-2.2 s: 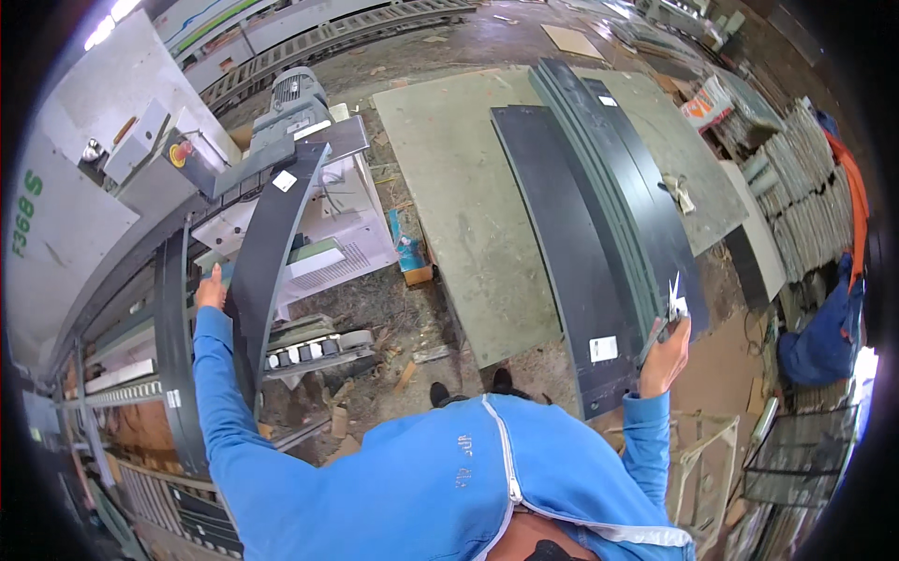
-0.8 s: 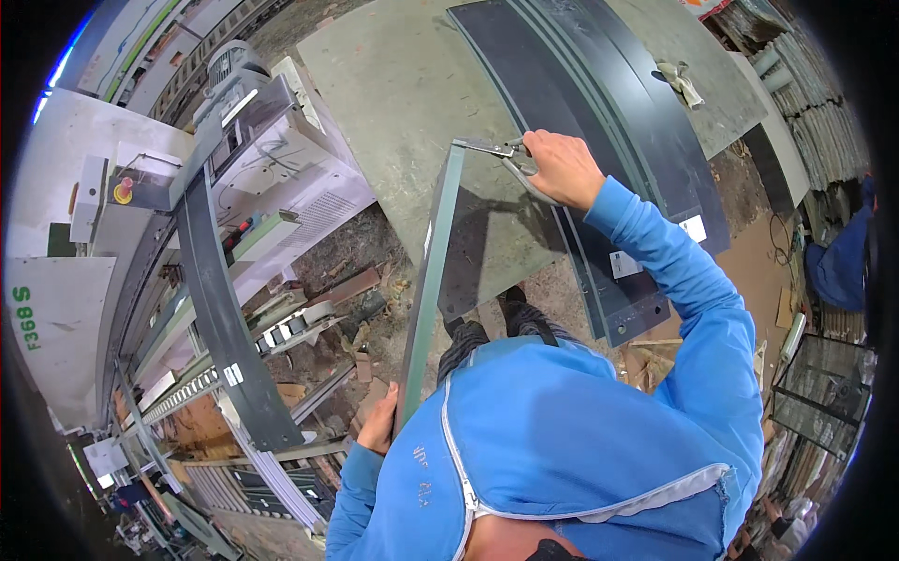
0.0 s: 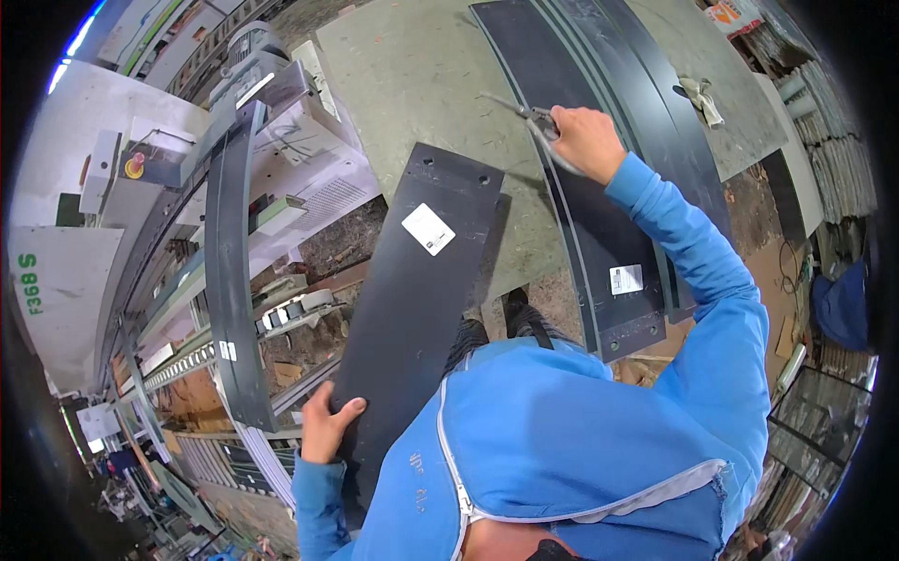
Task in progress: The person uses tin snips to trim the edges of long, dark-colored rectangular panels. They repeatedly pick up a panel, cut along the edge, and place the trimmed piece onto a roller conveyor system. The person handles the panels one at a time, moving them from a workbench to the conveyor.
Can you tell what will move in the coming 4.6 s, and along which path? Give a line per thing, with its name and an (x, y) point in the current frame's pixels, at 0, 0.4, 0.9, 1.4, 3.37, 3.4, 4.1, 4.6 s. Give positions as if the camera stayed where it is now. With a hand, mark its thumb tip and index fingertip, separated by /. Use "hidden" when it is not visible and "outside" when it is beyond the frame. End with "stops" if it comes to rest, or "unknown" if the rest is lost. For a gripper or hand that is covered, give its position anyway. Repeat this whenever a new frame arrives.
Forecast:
metal scissors (snips): (534, 119) (515, 155) (524, 159) (550, 127) (515, 130) (500, 128) (525, 60) (553, 109)
long dark panel with white label: (399, 334) (398, 321) (400, 322) (393, 324) (601, 193) stops
long dark panel with green groove: (228, 273) (228, 273) (228, 273) (228, 273) (247, 230) (240, 240) (405, 271) (455, 280)
left hand: (364, 399)/(350, 396) (371, 415)/(351, 426) (373, 414)/(354, 423) (352, 416)/(329, 421) (213, 256)/(219, 264) (211, 261)/(218, 267) (355, 339)/(376, 356) (409, 369)/(418, 387)
right hand: (546, 138)/(561, 131) (538, 171)/(552, 157) (552, 178)/(562, 170) (570, 160)/(575, 145) (529, 141)/(524, 126) (523, 140)/(518, 125) (497, 79)/(496, 86) (555, 127)/(570, 121)

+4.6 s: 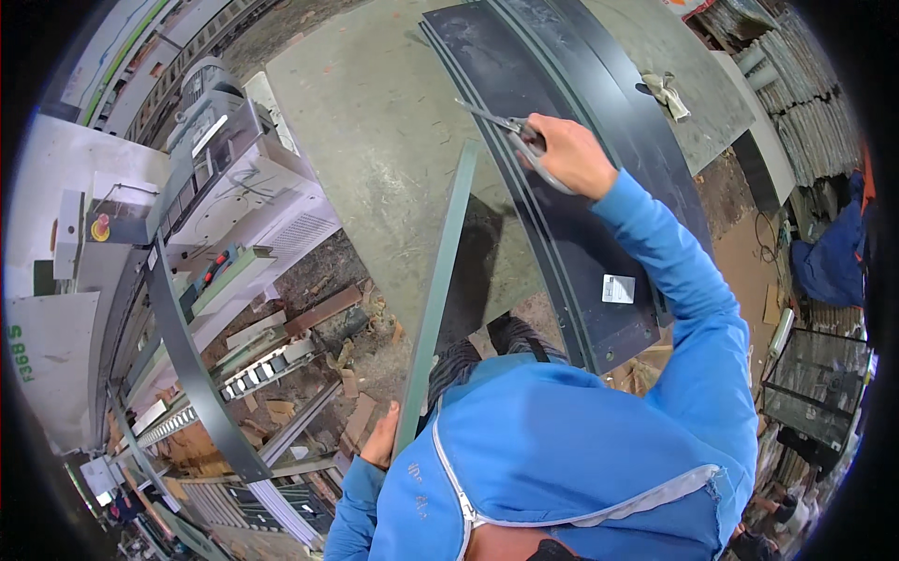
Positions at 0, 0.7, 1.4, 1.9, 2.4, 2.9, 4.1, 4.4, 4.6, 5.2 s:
metal scissors (snips): (517, 130) (523, 152) (528, 155) (528, 133) (503, 151) (504, 150) (657, 324) (706, 343) (529, 328) (417, 216)
long dark panel with green groove: (433, 316) (429, 307) (428, 307) (382, 339) (387, 343) (386, 345) (561, 205) (553, 138) stops
long dark panel with white label: (190, 372) (190, 372) (190, 372) (190, 372) (190, 372) (190, 372) (190, 372) (190, 372) (203, 296) (257, 307)
left hand: (399, 407)/(411, 420) (393, 402)/(408, 420) (397, 404)/(408, 420) (345, 443)/(326, 455) (370, 454)/(349, 468) (368, 453)/(349, 466) (585, 129)/(577, 98) (290, 201)/(280, 192) (187, 294)/(187, 307) (227, 310)/(247, 313)
right hand: (521, 150)/(536, 141) (544, 162)/(555, 151) (545, 166)/(559, 158) (538, 143)/(557, 136) (524, 167)/(540, 153) (542, 160)/(548, 153) (641, 320)/(635, 333) (680, 323)/(691, 319) (504, 302)/(519, 278) (440, 209)/(434, 200)

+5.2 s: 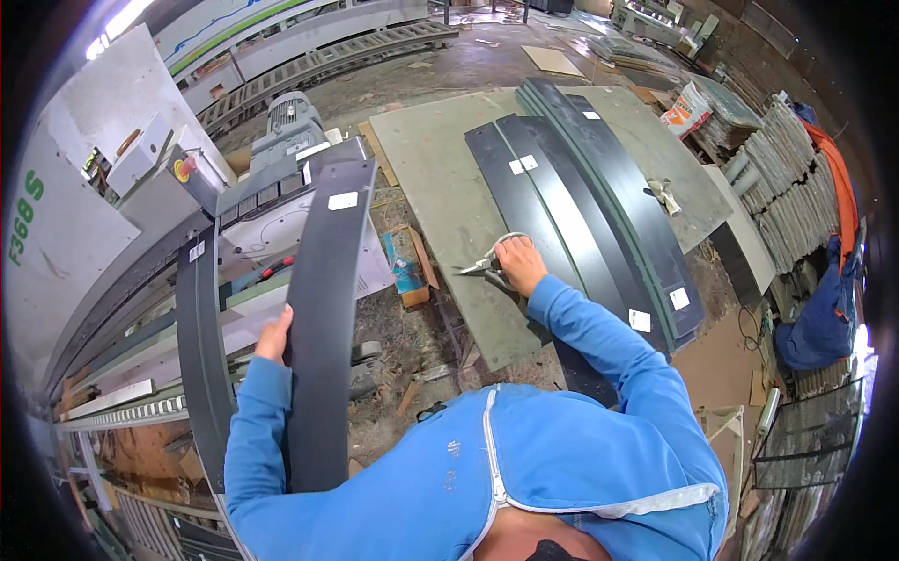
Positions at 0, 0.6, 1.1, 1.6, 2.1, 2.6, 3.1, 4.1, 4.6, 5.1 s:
metal scissors (snips): (486, 264) (528, 227) (542, 205) (527, 195) (518, 199) (532, 223) (533, 223) (542, 223) stops
long dark panel with white label: (323, 309) (428, 350) (442, 337) (474, 366) (476, 366) (466, 372) (467, 369) (469, 360) stops
left hand: (285, 306)/(295, 321) (383, 389)/(397, 400) (421, 395)/(438, 402) (463, 450)/(467, 454) (470, 448)/(477, 454) (463, 456)/(479, 471) unknown
right hand: (505, 260)/(502, 252) (544, 225)/(535, 215) (550, 225)/(559, 210) (522, 217)/(527, 212) (521, 212)/(526, 205) (552, 230)/(553, 217) (555, 228)/(554, 218) (560, 231)/(566, 221) stops

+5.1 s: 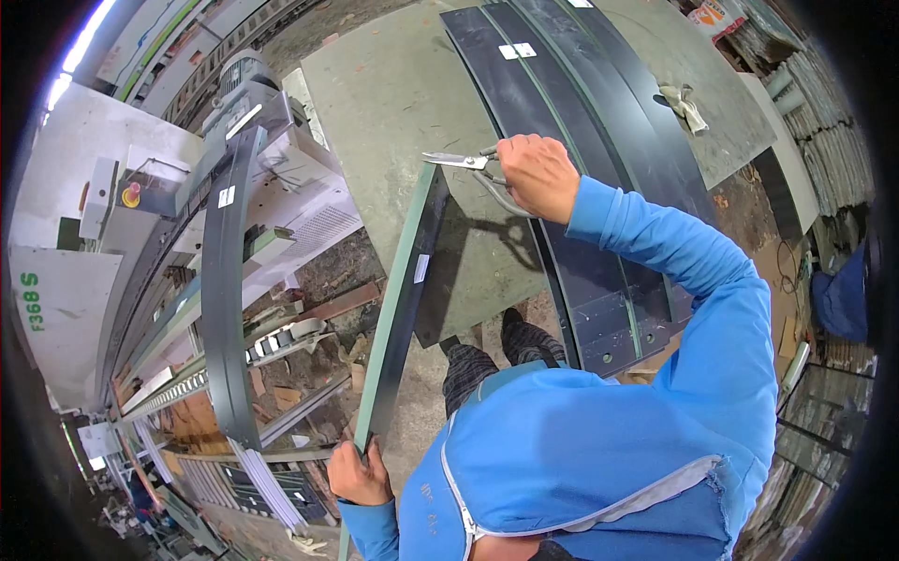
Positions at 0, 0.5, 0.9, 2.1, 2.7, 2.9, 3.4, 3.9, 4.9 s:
metal scissors (snips): (480, 165) (483, 165) (481, 166) (754, 337) (653, 423) (691, 377) (514, 251) (441, 82) (481, 138)
long dark panel with white label: (389, 337) (388, 333) (390, 333) (463, 300) (568, 185) (545, 138) stops
long dark panel with green groove: (222, 295) (222, 295) (222, 295) (222, 295) (222, 295) (222, 295) (242, 263) (326, 314) (423, 329)
left hand: (374, 444)/(359, 454) (371, 443)/(354, 450) (371, 444)/(354, 449) (357, 280)/(321, 241) (593, 128)/(587, 109) (441, 106)/(432, 95) (205, 273)/(219, 288) (275, 343)/(299, 351) (397, 416)/(418, 429)
right hand: (517, 171)/(517, 162) (520, 174)/(520, 161) (517, 180)/(519, 168) (716, 335)/(719, 318) (653, 398)/(652, 393) (682, 374)/(687, 375) (502, 263)/(529, 262) (414, 112)/(419, 115) (491, 152)/(504, 140)

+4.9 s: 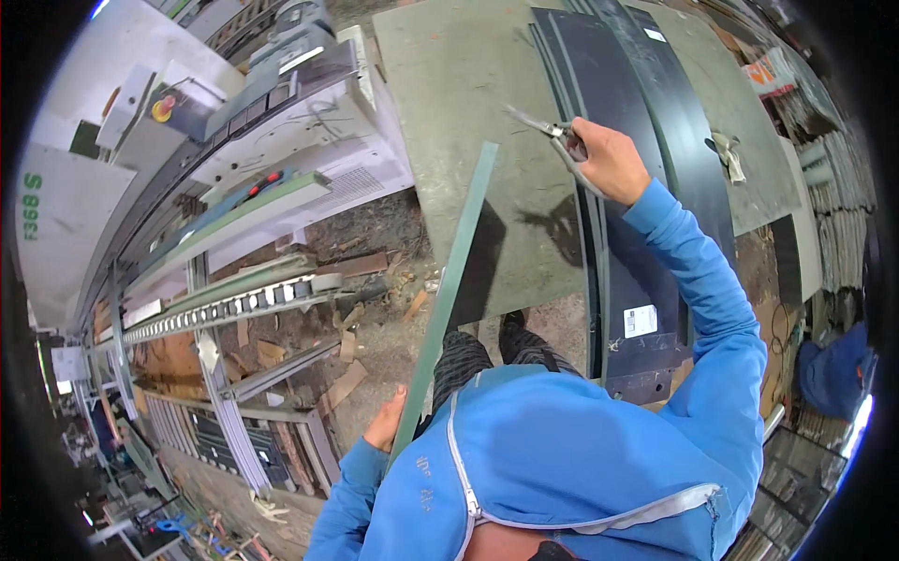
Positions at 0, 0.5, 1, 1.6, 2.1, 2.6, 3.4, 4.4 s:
metal scissors (snips): (559, 135) (544, 162) (541, 164) (543, 163) (551, 166) (570, 149) (568, 166) (572, 169)
long dark panel with green groove: (442, 309) (440, 306) (437, 308) (436, 305) (439, 309) (409, 314) (417, 308) hidden
left hand: (402, 391)/(418, 409) (400, 393)/(414, 418) (402, 394)/(415, 418) (401, 392)/(415, 415) (402, 396)/(408, 411) (364, 407)/(335, 422) (369, 410)/(349, 422) unknown
right hand: (565, 150)/(579, 142) (559, 179)/(573, 165) (562, 179)/(571, 164) (567, 180)/(573, 164) (576, 174)/(582, 166) (586, 168)/(598, 155) (587, 185)/(597, 171) (589, 194)/(600, 186)

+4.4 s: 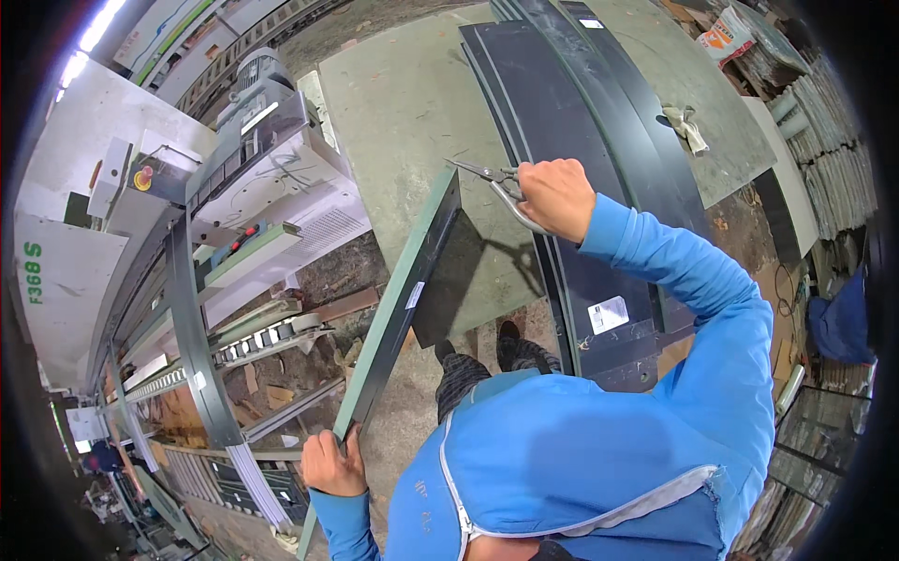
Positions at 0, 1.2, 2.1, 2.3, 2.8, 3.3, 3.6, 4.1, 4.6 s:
metal scissors (snips): (501, 180) (711, 153) (704, 156) stops
long dark panel with green groove: hidden (410, 346) (616, 209) (617, 194) (598, 185) (603, 201) stops
long dark panel with green groove: (187, 323) (187, 323) (187, 323) (187, 323) (187, 323) (213, 321) (207, 323) (269, 437) (278, 401)
right hand: (527, 200)/(538, 190) (692, 159)/(713, 170) (717, 281)/(721, 299) (702, 312)/(714, 318) (668, 347)/(678, 343) (653, 334)/(656, 327) (478, 391)/(484, 381) (286, 336)/(291, 330) (350, 131)/(343, 135)

